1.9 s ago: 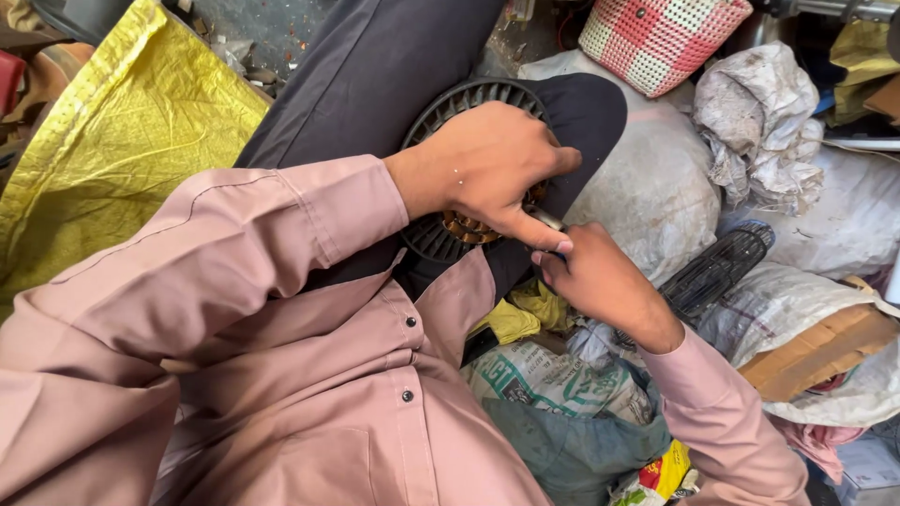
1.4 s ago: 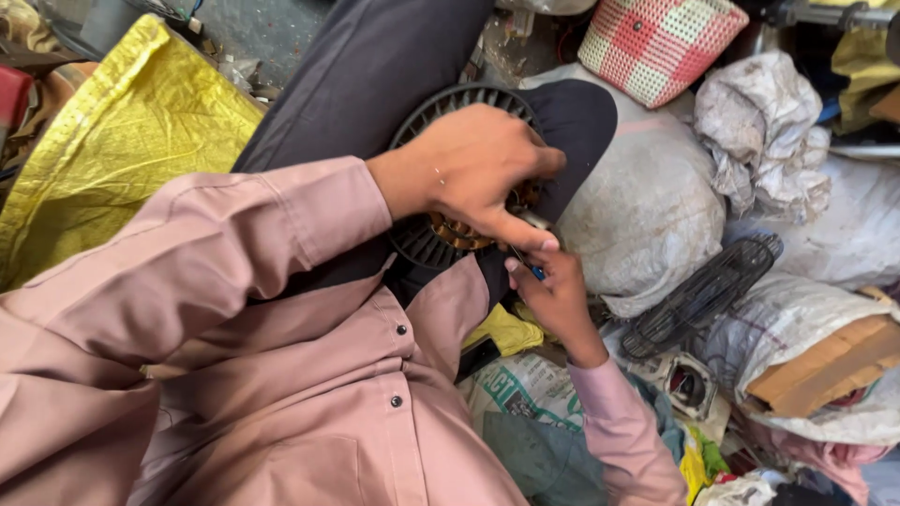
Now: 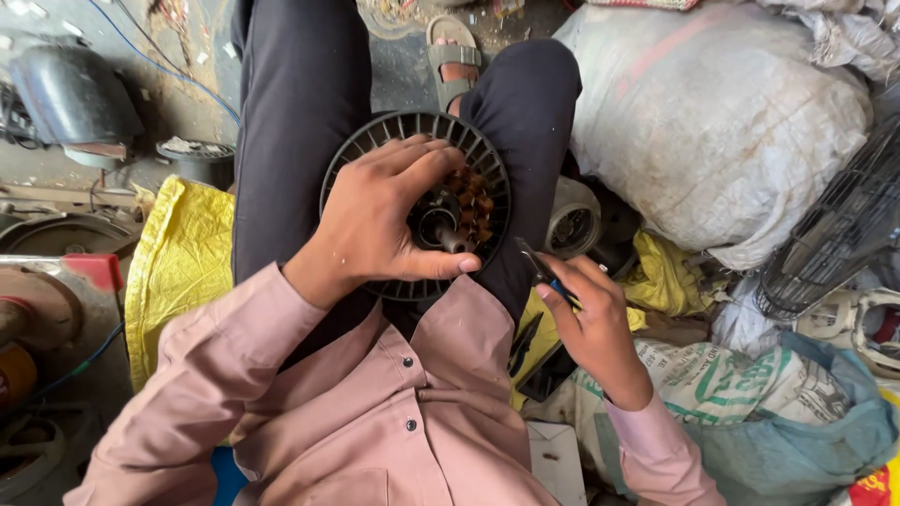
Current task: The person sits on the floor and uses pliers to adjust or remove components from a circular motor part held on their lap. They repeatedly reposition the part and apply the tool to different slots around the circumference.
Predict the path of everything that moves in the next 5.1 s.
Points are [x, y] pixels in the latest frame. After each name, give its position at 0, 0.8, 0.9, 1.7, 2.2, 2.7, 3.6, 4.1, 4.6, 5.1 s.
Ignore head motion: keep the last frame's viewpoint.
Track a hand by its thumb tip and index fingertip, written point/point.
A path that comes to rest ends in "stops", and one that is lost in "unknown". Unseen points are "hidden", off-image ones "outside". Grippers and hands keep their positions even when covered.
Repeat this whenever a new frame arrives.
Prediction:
round black motor part with copper coils: [419, 207] [405, 220] [405, 220] [396, 225] [390, 221] [396, 225] [395, 203] [399, 203] [410, 206] [418, 214]
blue-handled pliers: [547, 275] [515, 251] [521, 244] [503, 262] [503, 267] [503, 257] [528, 252] [514, 247] [494, 256] [483, 260]
left hand: [477, 263]/[452, 163] [468, 255]/[460, 141] [466, 255]/[461, 147] [451, 263]/[452, 173] [454, 256]/[444, 180] [457, 247]/[456, 177] [474, 241]/[445, 175] [463, 244]/[460, 159] [459, 258]/[464, 166] [433, 257]/[446, 172]
right hand: [539, 285]/[537, 255] [523, 254]/[515, 239] [525, 249]/[514, 238] [497, 264]/[498, 255] [495, 269]/[496, 259] [515, 267]/[512, 247] [513, 276]/[503, 257] [510, 295]/[505, 272] [467, 272]/[500, 275] [490, 272]/[494, 256]

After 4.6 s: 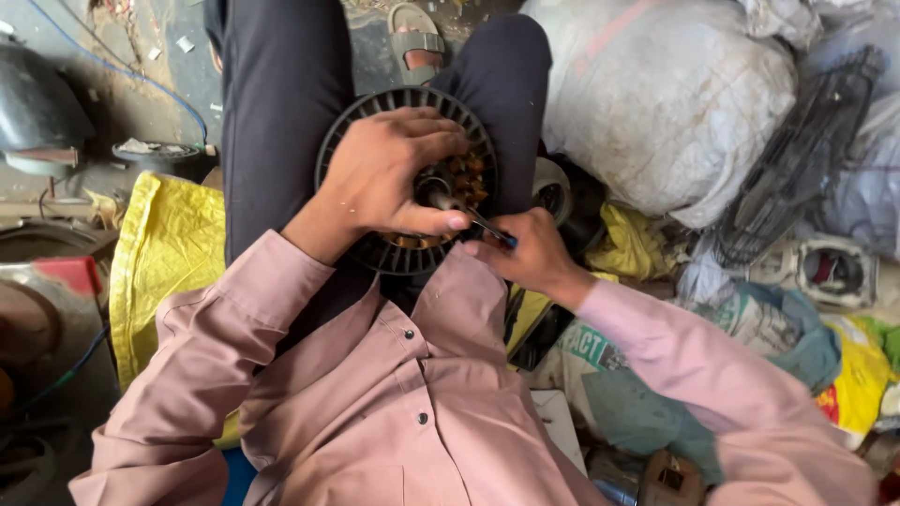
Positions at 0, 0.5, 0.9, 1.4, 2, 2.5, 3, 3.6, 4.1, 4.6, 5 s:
round black motor part with copper coils: [408, 180] [420, 185] [421, 188] [425, 193] [418, 193] [393, 194] [389, 188] [380, 194] [385, 196] [389, 191] [396, 188]
blue-handled pliers: [489, 229] [481, 234] [490, 223] [529, 169] [510, 239] [495, 221] [495, 213] [479, 226] [484, 236] [496, 222] [499, 219]
left hand: [466, 227]/[457, 136] [442, 225]/[441, 144] [439, 228]/[441, 148] [441, 228]/[451, 153] [471, 221]/[426, 132] [458, 218]/[440, 107] [461, 212]/[441, 119] [439, 228]/[440, 146] [471, 218]/[428, 170] [460, 214]/[454, 148] [453, 209]/[452, 137]
right hand: [464, 247]/[496, 248] [489, 245]/[491, 228] [494, 247]/[475, 237] [511, 197]/[529, 219] [514, 252]/[510, 229] [500, 232]/[489, 214] [497, 223]/[478, 213] [495, 236]/[484, 219] [481, 238]/[482, 222] [483, 251]/[476, 214] [507, 254]/[498, 232]

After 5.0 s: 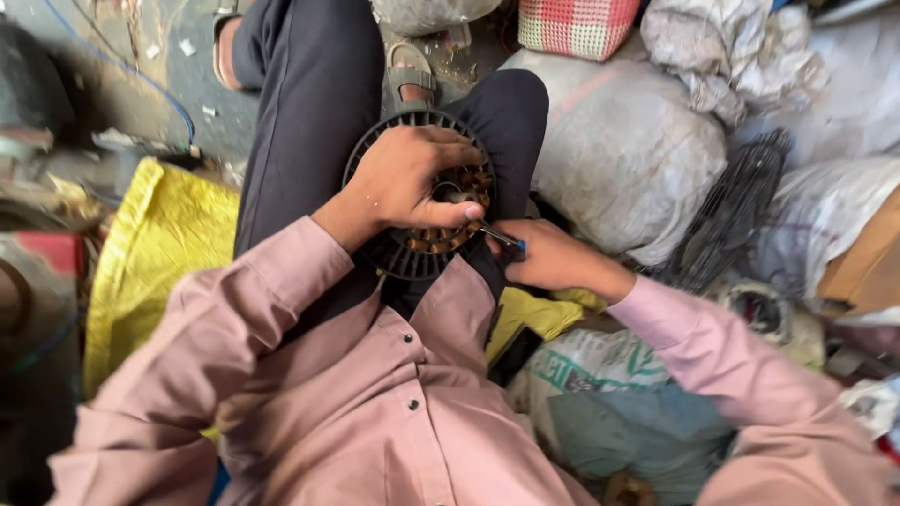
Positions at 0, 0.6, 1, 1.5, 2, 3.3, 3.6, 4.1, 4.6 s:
round black motor part with copper coils: [420, 194] [432, 193] [443, 190] [443, 192] [458, 189] [456, 195] [446, 194] [435, 195] [478, 189]
blue-handled pliers: [501, 238] [497, 246] [489, 252] [483, 247] [505, 242] [489, 246] [479, 246] [474, 262] [484, 265]
left hand: [477, 215]/[473, 154] [486, 225]/[475, 163] [471, 237]/[473, 171] [472, 226]/[473, 169] [509, 229]/[506, 122] [463, 194]/[477, 145] [467, 197]/[475, 141] [473, 218]/[472, 157] [482, 208]/[482, 158]
right hand: [506, 271]/[499, 250] [481, 280]/[512, 265] [472, 256]/[488, 256] [509, 272]/[490, 246] [525, 271]/[478, 241] [496, 259]/[502, 238] [504, 266]/[499, 232] [487, 275]/[471, 254] [492, 279]/[454, 280]

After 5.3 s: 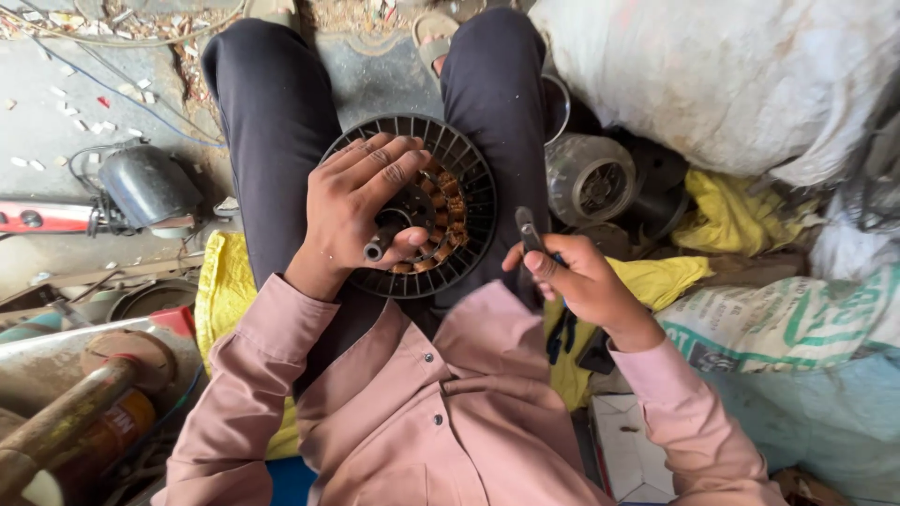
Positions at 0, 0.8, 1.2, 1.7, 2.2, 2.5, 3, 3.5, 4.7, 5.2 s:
round black motor part with copper coils: [408, 207] [371, 221] [370, 214] [368, 215] [376, 211] [369, 221] [363, 215] [374, 205] [404, 200] [387, 203]
blue-handled pliers: [532, 245] [489, 231] [487, 230] [474, 225] [494, 212] [484, 222] [524, 223] [511, 219] [499, 212] [515, 217]
left hand: [431, 224]/[421, 151] [415, 225]/[405, 106] [420, 209]/[407, 122] [421, 217]/[408, 135] [421, 208]/[414, 129] [420, 223]/[418, 144] [429, 256]/[406, 126] [434, 220]/[411, 126] [453, 206]/[416, 110] [428, 223]/[413, 122]
right hand: [526, 258]/[515, 273] [486, 244]/[508, 251] [484, 239]/[493, 233] [471, 230]/[477, 220] [474, 215]/[490, 196] [480, 223]/[500, 233] [509, 254]/[511, 231] [521, 270]/[497, 257] [507, 233]/[507, 210] [515, 246]/[500, 239]

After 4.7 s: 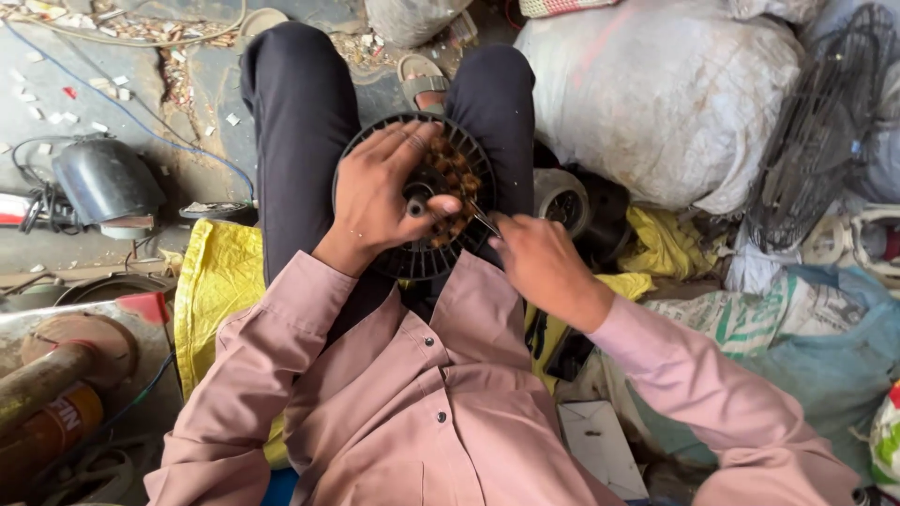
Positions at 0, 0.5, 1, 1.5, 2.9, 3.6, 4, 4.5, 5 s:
round black motor part with copper coils: [415, 197] [404, 195] [410, 201] [399, 204] [415, 209] [408, 216] [398, 219] [390, 231] [388, 227]
blue-handled pliers: [487, 222] [501, 227] [501, 241] [496, 247] [535, 248] [503, 235] [510, 230] [480, 241] [472, 242]
left hand: [462, 203]/[431, 119] [447, 211]/[433, 126] [431, 208]/[423, 132] [416, 203]/[414, 117] [487, 220]/[421, 125] [462, 225]/[439, 136] [467, 247]/[442, 145] [442, 232]/[445, 156] [442, 231]/[442, 164]
right hand: [494, 240]/[493, 221] [502, 251]/[486, 247] [518, 274]/[472, 261] [489, 289]/[490, 275] [527, 257]/[524, 228] [501, 244]/[489, 220] [502, 243]/[484, 240] [478, 246]/[480, 225] [477, 247]/[491, 253]

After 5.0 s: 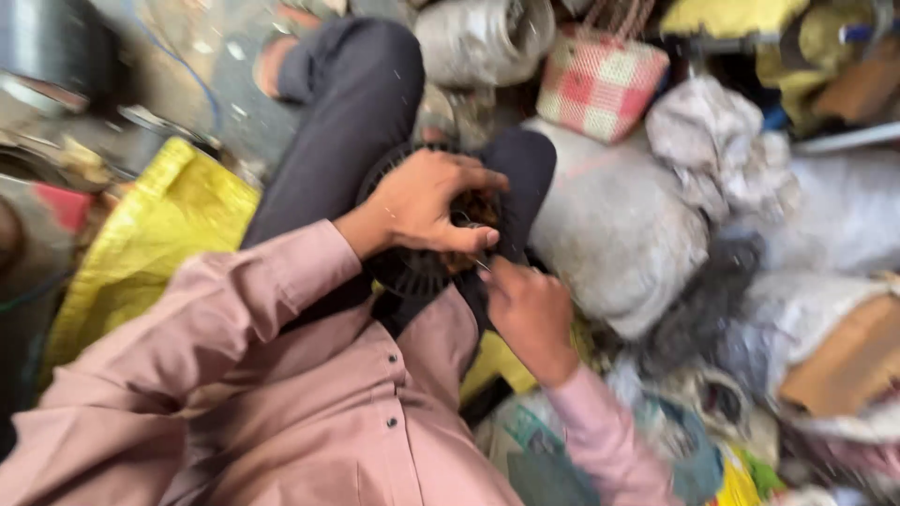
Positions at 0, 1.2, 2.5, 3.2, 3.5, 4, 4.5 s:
round black motor part with copper coils: [432, 219] [448, 214] [455, 217] [442, 214] [446, 226] [448, 225] [469, 233]
blue-handled pliers: [484, 266] [482, 282] [480, 271] [486, 280] [484, 284] [475, 277] [471, 289]
left hand: [491, 244]/[500, 188] [488, 244]/[501, 181] [488, 254]/[499, 195] [490, 247]/[496, 194] [480, 243]/[484, 195] [479, 238]/[470, 192] [484, 242]/[473, 195]
right hand: [486, 272]/[497, 282] [457, 318]/[479, 309] [488, 286]/[483, 294] [482, 290]/[471, 276] [473, 306]/[473, 287] [453, 309]/[481, 304] [462, 287]/[478, 296]

